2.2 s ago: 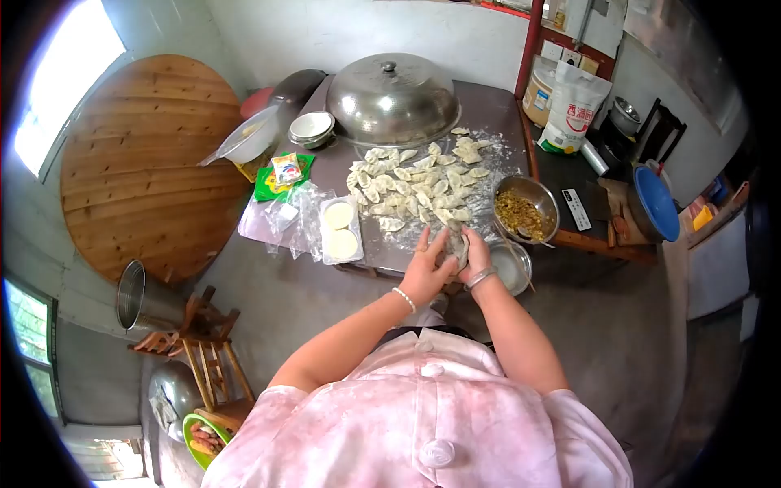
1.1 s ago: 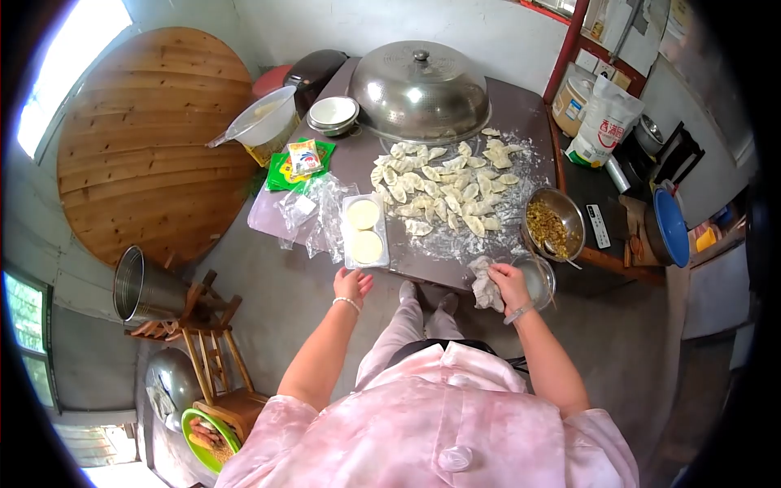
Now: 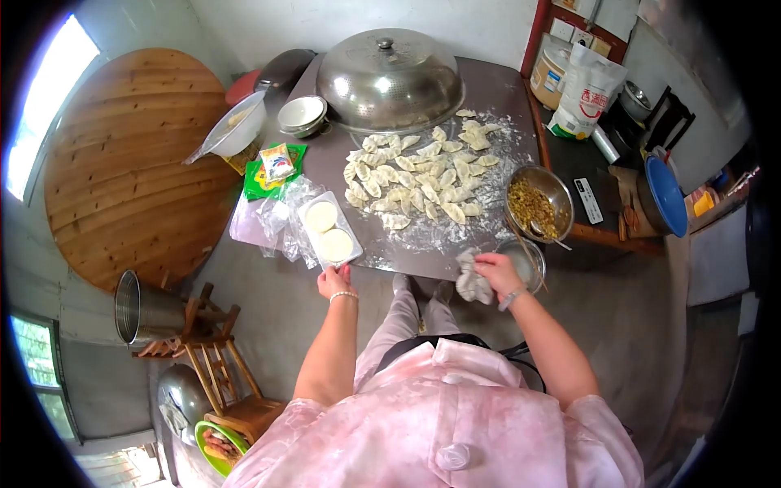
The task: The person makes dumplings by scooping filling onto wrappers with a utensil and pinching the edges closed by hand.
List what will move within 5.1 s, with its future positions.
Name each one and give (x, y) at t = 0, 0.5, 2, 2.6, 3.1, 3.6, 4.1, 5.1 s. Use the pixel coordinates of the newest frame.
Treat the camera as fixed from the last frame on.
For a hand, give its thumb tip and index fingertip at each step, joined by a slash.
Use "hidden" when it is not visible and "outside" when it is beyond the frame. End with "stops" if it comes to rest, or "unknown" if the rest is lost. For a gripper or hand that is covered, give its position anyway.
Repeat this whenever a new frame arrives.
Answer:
grey wiping cloth: (472, 278) (385, 224) (377, 272) (397, 271) hidden hidden hidden hidden
left hand: (332, 265)/(329, 266) (320, 269)/(319, 268) (372, 277)/(376, 273) (392, 257)/(380, 265) (390, 265)/(394, 241) stops
right hand: (474, 267)/(471, 258) (374, 253)/(375, 231) (382, 287)/(376, 280) (481, 286)/(474, 278) (461, 243)/(463, 235) (456, 214)/(456, 211) (448, 213)/(450, 214) (469, 220)/(473, 215)

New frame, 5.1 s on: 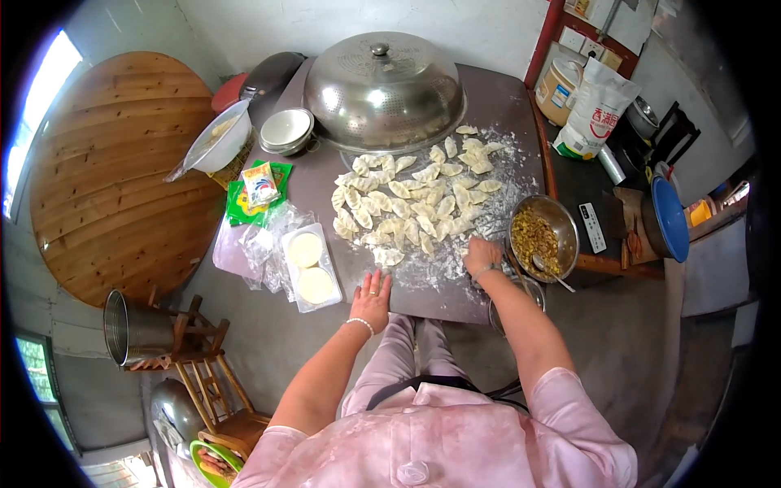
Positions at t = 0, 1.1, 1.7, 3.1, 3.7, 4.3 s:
folded dumpling: (426, 224) (427, 225) hidden (478, 126) stops
folded dumpling: hidden hidden hidden (461, 225) (458, 232) (496, 174)
right hand: (468, 255)/(471, 249) (431, 235)/(438, 231) (422, 227)/(430, 221) (475, 249)/(475, 235) (462, 237)/(459, 231) (504, 175)/(500, 178)

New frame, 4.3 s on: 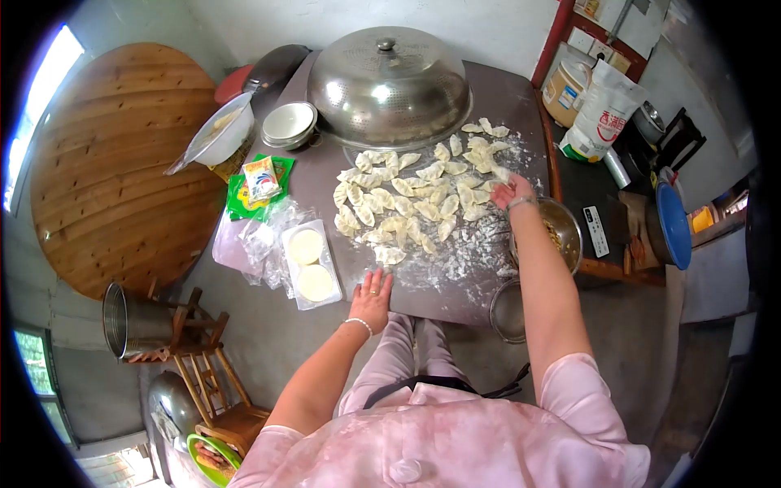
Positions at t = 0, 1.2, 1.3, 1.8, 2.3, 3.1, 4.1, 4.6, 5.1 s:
folded dumpling: (445, 228) (448, 232) (462, 223) (518, 158) stops
folded dumpling: (427, 244) (427, 244) (427, 244) (427, 244) (424, 245) hidden (430, 234) (442, 152) (442, 152)
right hand: (509, 176)/(505, 179) (445, 230)/(451, 231) (462, 216)/(468, 220) (477, 211)/(477, 202) (420, 251)/(429, 235) (470, 212)/(469, 206) (433, 239)/(429, 223) (438, 202)/(438, 198) (393, 241)/(409, 217)

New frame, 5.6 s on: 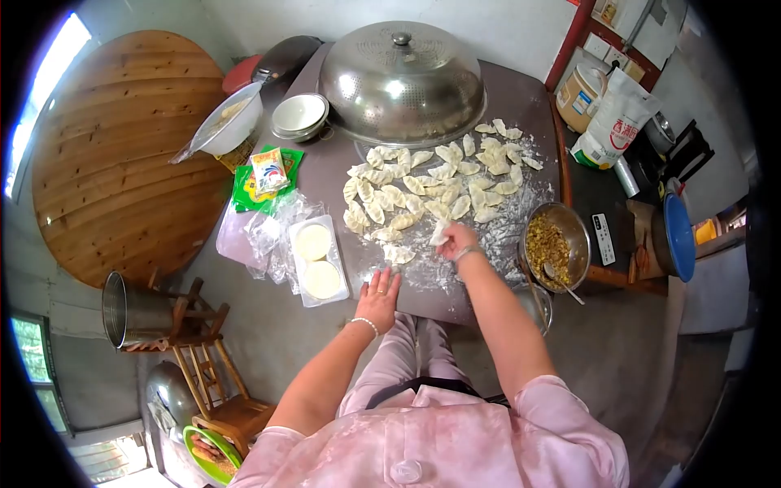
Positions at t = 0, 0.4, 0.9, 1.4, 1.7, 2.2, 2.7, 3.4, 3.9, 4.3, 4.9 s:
folded dumpling: (439, 232) (476, 185) (473, 129) stops
folded dumpling: (486, 215) (485, 214) (484, 213) (475, 195) (473, 197) (489, 191) (527, 142) stops
folded dumpling: (460, 207) (460, 207) (460, 207) (460, 207) (460, 207) (460, 207) (460, 207) (457, 201) (503, 146) hidden hidden
right hand: (443, 229)/(443, 220) (481, 186)/(481, 181) (487, 215)/(496, 207) (474, 206)/(482, 192) (477, 204)/(479, 197) (493, 187)/(493, 188) (487, 192)/(489, 187) (454, 208)/(465, 201) (508, 145)/(511, 146) (466, 208)/(467, 202) (435, 213)/(446, 205)

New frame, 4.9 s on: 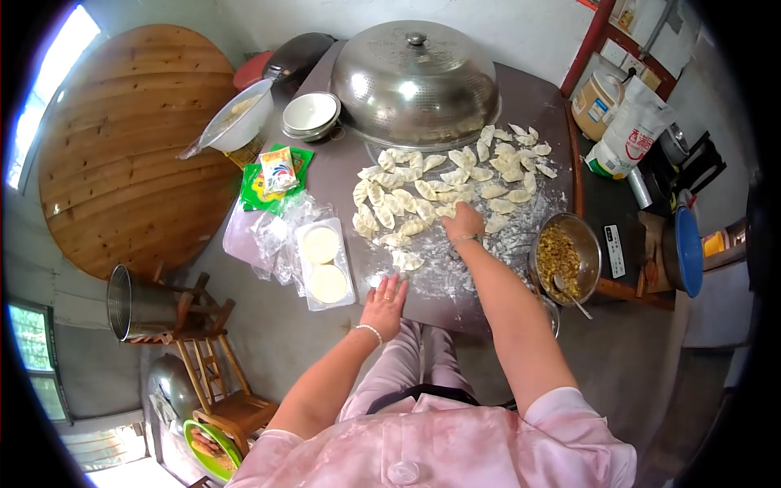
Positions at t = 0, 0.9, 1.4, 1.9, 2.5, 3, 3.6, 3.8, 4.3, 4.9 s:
folded dumpling: (497, 223) (497, 223) (495, 220) (483, 246) (478, 232) hidden hidden hidden hidden hidden
right hand: (446, 220)/(457, 212) (504, 194)/(502, 194) (489, 225)/(502, 221) (486, 254)/(492, 240) (470, 225)/(477, 225) (451, 232)/(451, 232) (400, 267)/(404, 258) (418, 256)/(423, 248) (478, 216)/(479, 208) (404, 313)/(405, 295)

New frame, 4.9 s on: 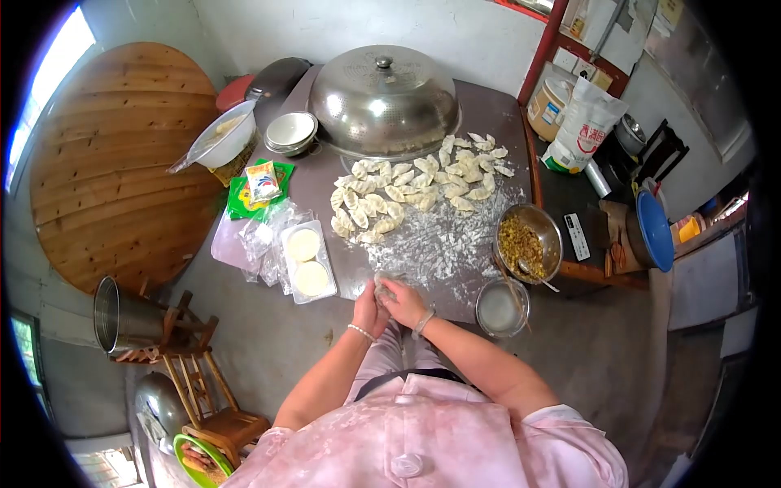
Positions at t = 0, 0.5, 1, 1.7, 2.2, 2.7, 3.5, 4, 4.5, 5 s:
grey wiping cloth: (381, 287) (421, 308) (423, 308) (423, 311) (399, 307) (377, 295) (361, 257) (357, 259) (354, 261) (350, 263)
folded dumpling: (370, 237) (370, 237) (363, 230) (351, 196) hidden hidden hidden hidden hidden hidden
folded dumpling: (384, 224) (384, 224) (384, 224) (384, 224) (384, 224) (384, 224) (384, 224) (387, 222) (399, 196) hidden
left hand: (369, 279)/(383, 277) (382, 264)/(377, 248) (372, 246)/(371, 240) (359, 205)/(359, 204) (401, 304)/(397, 291) (376, 290)/(368, 282) (356, 255)/(354, 251) (382, 232)/(382, 221) (404, 201)/(394, 197) (380, 277)/(380, 271)
right hand: (381, 296)/(381, 281) (416, 297)/(424, 291) (416, 304)/(427, 300) (417, 304)/(425, 299) (401, 305)/(393, 296) (414, 307)/(416, 313) (426, 320)/(424, 325) (432, 319)/(430, 324) (438, 315)/(438, 321) (450, 321)/(449, 317)

